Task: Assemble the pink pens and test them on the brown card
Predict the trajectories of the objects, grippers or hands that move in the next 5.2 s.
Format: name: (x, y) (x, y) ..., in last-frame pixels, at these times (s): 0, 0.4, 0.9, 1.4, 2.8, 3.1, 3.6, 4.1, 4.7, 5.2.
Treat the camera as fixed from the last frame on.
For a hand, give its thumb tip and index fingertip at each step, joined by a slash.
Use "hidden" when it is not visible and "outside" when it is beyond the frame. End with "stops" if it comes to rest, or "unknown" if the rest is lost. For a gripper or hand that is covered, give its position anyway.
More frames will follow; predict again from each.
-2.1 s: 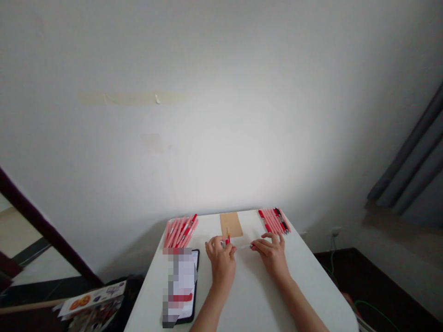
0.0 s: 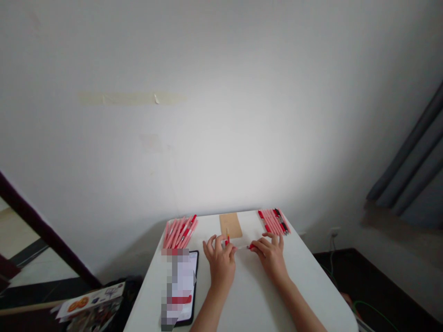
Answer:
right hand: (252, 245)/(250, 246) (252, 246)/(250, 245) (255, 242)/(252, 242) (255, 242)/(252, 242) (255, 243)/(252, 241) (254, 243)/(252, 241) (255, 243)/(252, 242) (255, 243)/(253, 241) (257, 241)/(254, 240) (259, 241)/(256, 239)

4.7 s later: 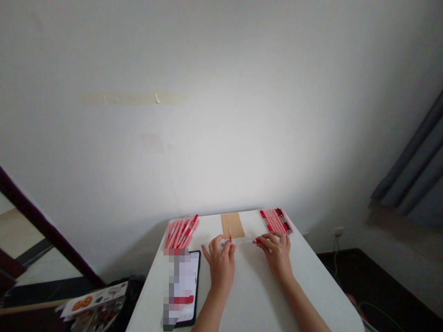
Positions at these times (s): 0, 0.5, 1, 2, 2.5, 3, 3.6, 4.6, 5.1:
left hand: (231, 247)/(233, 247) (232, 247)/(232, 246) (234, 250)/(233, 244) (238, 247)/(233, 238) (237, 247)/(234, 238) (236, 247)/(233, 237) (236, 246)/(233, 238) (240, 247)/(239, 240) (241, 249)/(243, 247)

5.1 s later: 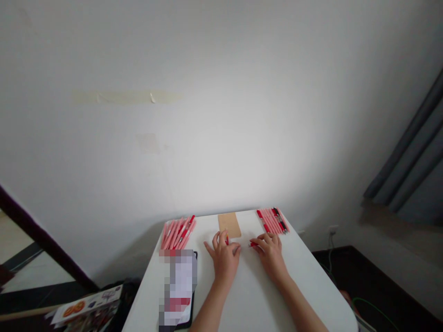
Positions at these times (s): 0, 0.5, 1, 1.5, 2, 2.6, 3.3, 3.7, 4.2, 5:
small red pen plunger: hidden (251, 246) (245, 247) (243, 246) (239, 241) (236, 244) (237, 244) (236, 245) (236, 246) hidden

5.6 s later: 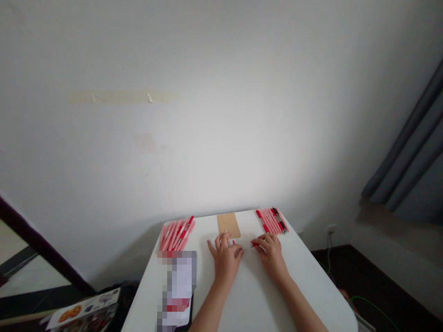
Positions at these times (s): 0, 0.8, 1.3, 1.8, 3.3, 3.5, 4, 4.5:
left hand: (240, 252)/(242, 250) (237, 249)/(238, 248) (238, 247)/(238, 247) (237, 249)/(237, 245) (221, 250)/(215, 238) (223, 255)/(215, 243) (225, 258)/(215, 246) (224, 258)/(215, 246)

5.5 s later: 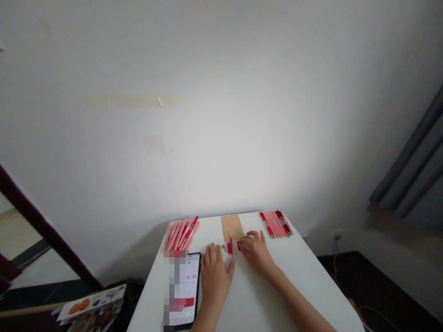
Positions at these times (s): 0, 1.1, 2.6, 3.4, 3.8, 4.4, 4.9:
left hand: (229, 259)/(220, 247) (228, 260)/(220, 247) (238, 246)/(238, 246) (240, 248)/(242, 247) stops
right hand: (243, 248)/(237, 244) (253, 239)/(249, 238) (257, 240)/(255, 240) (255, 244)/(249, 242) stops

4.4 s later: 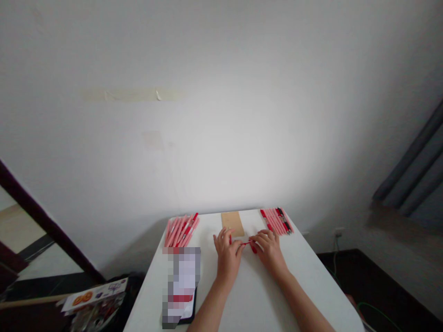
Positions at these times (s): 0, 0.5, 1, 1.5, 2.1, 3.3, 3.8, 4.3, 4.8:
small red pen plunger: (246, 243) (246, 244) (246, 244) (245, 243) (245, 243) (245, 243) (243, 243) (238, 240) (236, 239)
left hand: (240, 245)/(244, 245) (239, 245)/(243, 244) (241, 245)/(243, 244) (240, 245)/(244, 242) (240, 246)/(244, 243) (242, 246)/(244, 244) (241, 246)/(244, 243) (236, 242)/(239, 239) (235, 242)/(237, 239)

